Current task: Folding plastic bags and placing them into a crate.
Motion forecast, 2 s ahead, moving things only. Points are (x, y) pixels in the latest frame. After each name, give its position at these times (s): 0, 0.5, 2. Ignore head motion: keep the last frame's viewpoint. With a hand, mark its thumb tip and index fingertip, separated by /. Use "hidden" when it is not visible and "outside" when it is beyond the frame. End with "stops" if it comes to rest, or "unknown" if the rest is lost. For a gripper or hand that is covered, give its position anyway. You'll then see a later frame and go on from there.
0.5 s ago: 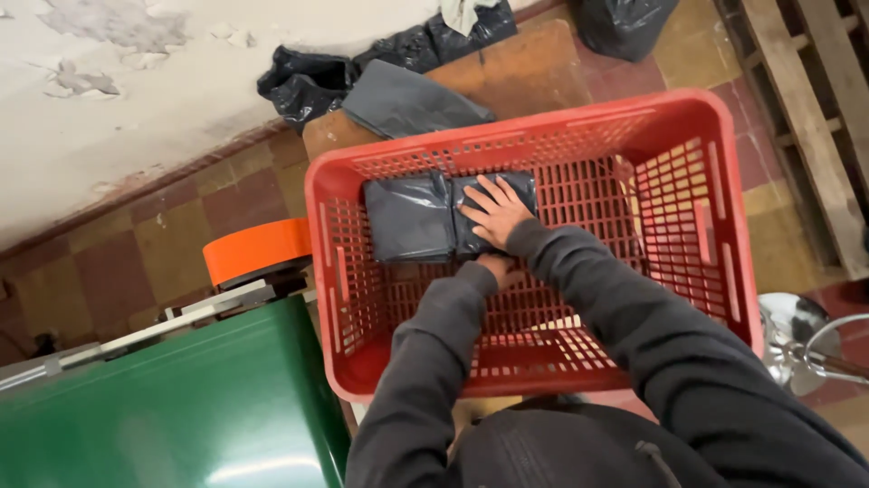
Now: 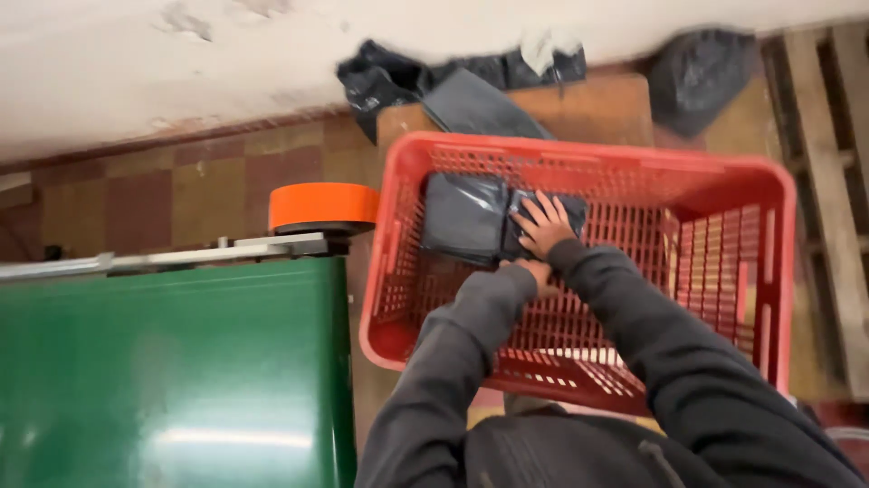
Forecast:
folded dark gray plastic bag: (545, 225) (642, 332) (642, 332)
left hand: (566, 294)/(549, 281) (443, 463)/(449, 452) outside
right hand: (520, 238)/(515, 213) (563, 350)/(553, 344) (430, 355)/(451, 344)

